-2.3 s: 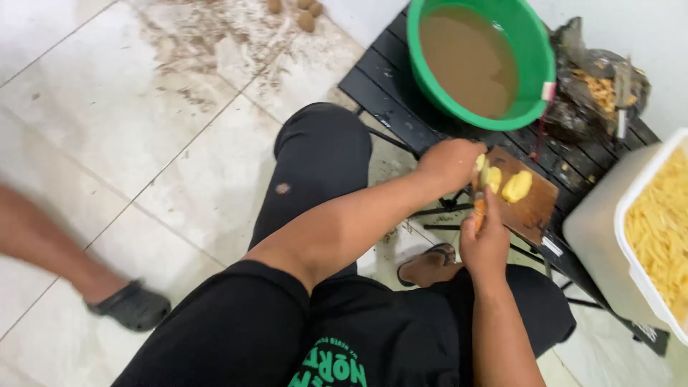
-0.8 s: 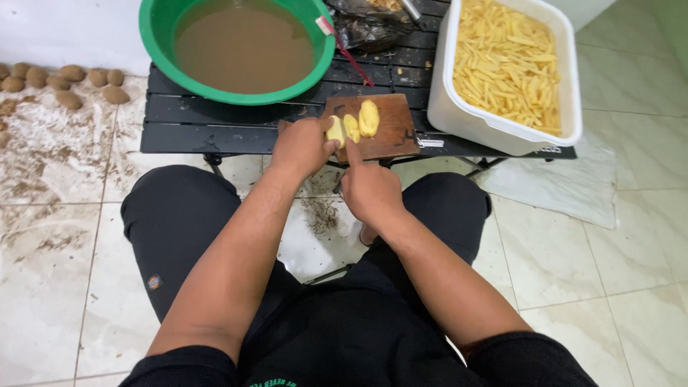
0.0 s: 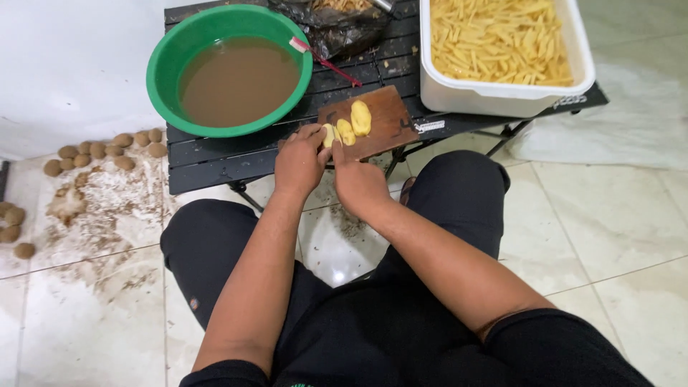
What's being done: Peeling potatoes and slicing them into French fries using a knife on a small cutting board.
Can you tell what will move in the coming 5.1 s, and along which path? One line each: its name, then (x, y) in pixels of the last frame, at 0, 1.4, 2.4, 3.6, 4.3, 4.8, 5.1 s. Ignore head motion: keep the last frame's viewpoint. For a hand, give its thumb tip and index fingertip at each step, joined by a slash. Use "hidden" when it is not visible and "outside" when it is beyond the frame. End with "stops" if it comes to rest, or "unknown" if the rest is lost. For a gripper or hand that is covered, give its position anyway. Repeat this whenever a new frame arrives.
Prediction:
right hand: (343, 173)/(340, 143) (336, 173)/(336, 140) (343, 183)/(339, 150) (341, 179)/(340, 147) (334, 171)/(333, 147) (343, 190)/(342, 159) (339, 178)/(339, 149)

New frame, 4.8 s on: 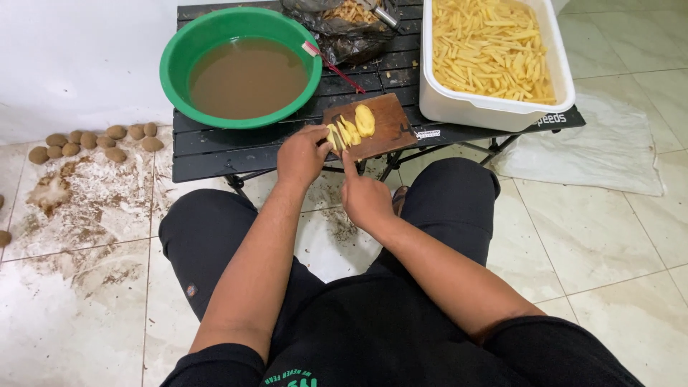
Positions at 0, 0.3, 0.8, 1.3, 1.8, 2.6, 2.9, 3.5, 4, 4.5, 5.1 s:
small knife with orange handle: (342, 148) (340, 140) (334, 138) (329, 133) (345, 138) (333, 132) (348, 134) (364, 156) (400, 131) (388, 150) (357, 143)
peeled potato piece: (333, 137) (333, 135) (330, 129) (328, 123) (328, 131) (328, 126) (338, 129) (349, 133) hidden hidden hidden
peeled potato slab: (365, 119) (365, 119) (365, 119) (365, 119) (365, 119) (365, 119) (365, 119) (365, 119) (368, 115) (350, 109) (336, 138)
left hand: (331, 144)/(328, 131) (330, 144)/(327, 131) (329, 143)/(330, 131) (327, 142)/(331, 130) (327, 141)/(327, 129) (327, 142)/(328, 130) (332, 144)/(334, 130) (338, 142)/(351, 130) (374, 121)/(369, 101) (361, 116)/(358, 95) (340, 132)/(334, 118)
right hand: (348, 182)/(349, 153) (345, 170)/(347, 143) (333, 164)/(337, 140) (334, 162)/(336, 161) (349, 170)/(350, 143) (336, 159)/(339, 136) (350, 160)/(352, 135) (370, 170)/(365, 148) (411, 153)/(406, 137) (395, 171)/(393, 146) (366, 168)/(361, 146)

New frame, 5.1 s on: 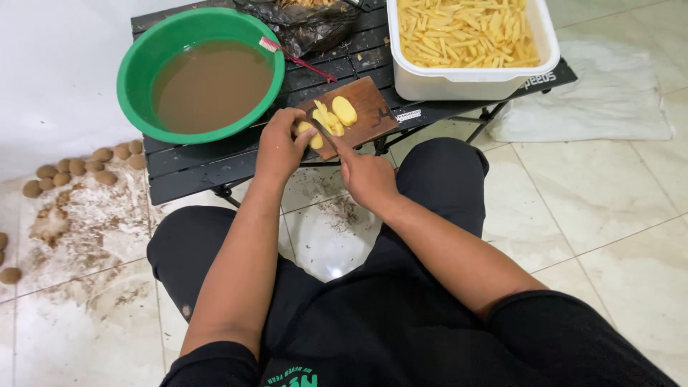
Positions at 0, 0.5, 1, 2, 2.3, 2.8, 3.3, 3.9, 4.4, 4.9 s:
small knife with orange handle: (331, 138) (327, 137) (321, 135) (325, 136) (317, 134) (312, 134) (325, 146) (313, 134) (308, 133) (320, 144)
left hand: (313, 128)/(304, 114) (308, 144)/(309, 127) (313, 142)/(308, 129) (310, 140)/(305, 125) (307, 139)/(305, 126) stops
right hand: (344, 162)/(336, 139) (339, 164)/(332, 139) (331, 156)/(328, 136) (338, 170)/(333, 142) (325, 161)/(324, 141) (323, 159)/(322, 156) (334, 175)/(332, 149) (319, 159)/(319, 140) (320, 157)/(313, 137) (329, 170)/(328, 142)

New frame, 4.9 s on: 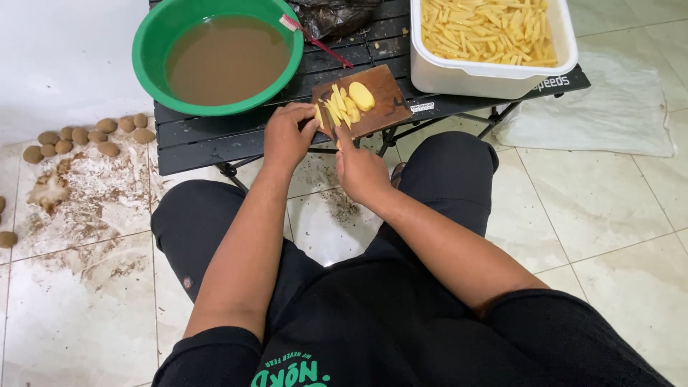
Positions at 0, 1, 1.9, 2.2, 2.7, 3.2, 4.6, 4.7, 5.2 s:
small knife with orange handle: (333, 126) (321, 123) (356, 107) (379, 82) (393, 73) (392, 82) (343, 118) (347, 112) (345, 113)
oval potato slice: (361, 96) (361, 96) (361, 96) (361, 93) (370, 93) (366, 82) (308, 122) (315, 121) (325, 109)
left hand: (318, 120)/(316, 111) (316, 121)/(317, 110) (324, 114)/(320, 100) (368, 110)/(356, 88) (368, 107)/(363, 76) (368, 94)/(365, 74) (308, 114)/(302, 101) (312, 109)/(308, 96) (330, 123)/(320, 96)
right hand: (341, 152)/(342, 125) (325, 151)/(326, 159) (367, 123)/(353, 100) (387, 97)/(381, 77) (402, 92)/(399, 70) (399, 101)/(394, 78) (357, 138)/(345, 118) (359, 134)/(351, 114) (358, 141)/(351, 117)

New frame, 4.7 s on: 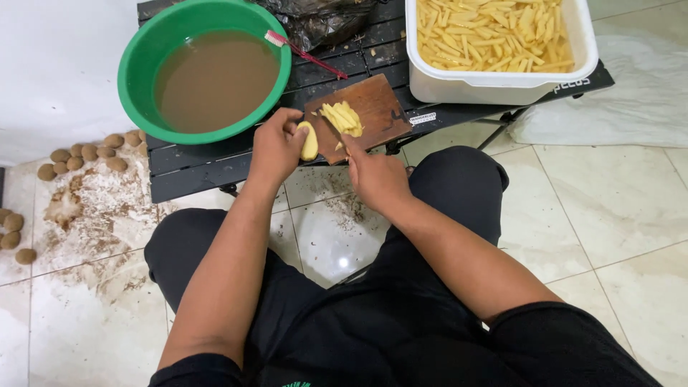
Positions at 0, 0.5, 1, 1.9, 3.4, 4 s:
small knife with orange handle: (339, 132) (335, 135) (324, 126) (322, 128) (321, 133) (328, 156)
oval potato slice: (307, 141) (317, 129) (315, 127) (315, 127) (314, 129) (318, 133)
left hand: (303, 129)/(298, 115) (322, 143)/(311, 115) (321, 143)/(311, 116) stops
right hand: (352, 156)/(344, 133) (351, 165)/(343, 138) (331, 155)/(334, 144) (322, 152)/(328, 137) (334, 166)/(326, 133) (342, 201)/(330, 166)

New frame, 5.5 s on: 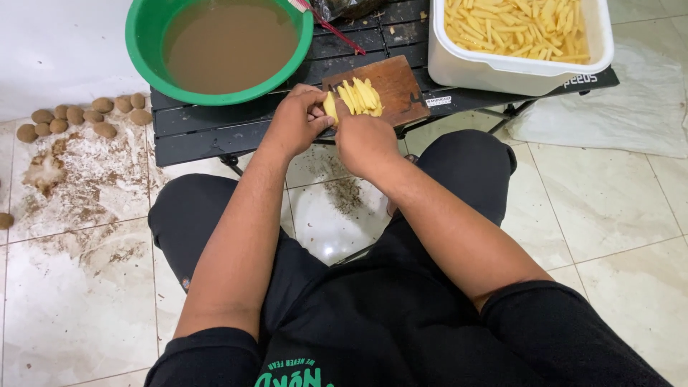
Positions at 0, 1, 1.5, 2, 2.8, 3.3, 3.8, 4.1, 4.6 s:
small knife with orange handle: (337, 101) (342, 134) (338, 113) (337, 107) (336, 107) (335, 105) (335, 107) (336, 107) (342, 111)
right hand: (338, 131)/(341, 103) (354, 183)/(348, 145) (344, 150)/(340, 113) (344, 147)/(342, 111) (340, 145)/(340, 108) (339, 144)/(340, 110) (340, 144)/(340, 107) (341, 144)/(341, 110) (347, 144)/(351, 110)

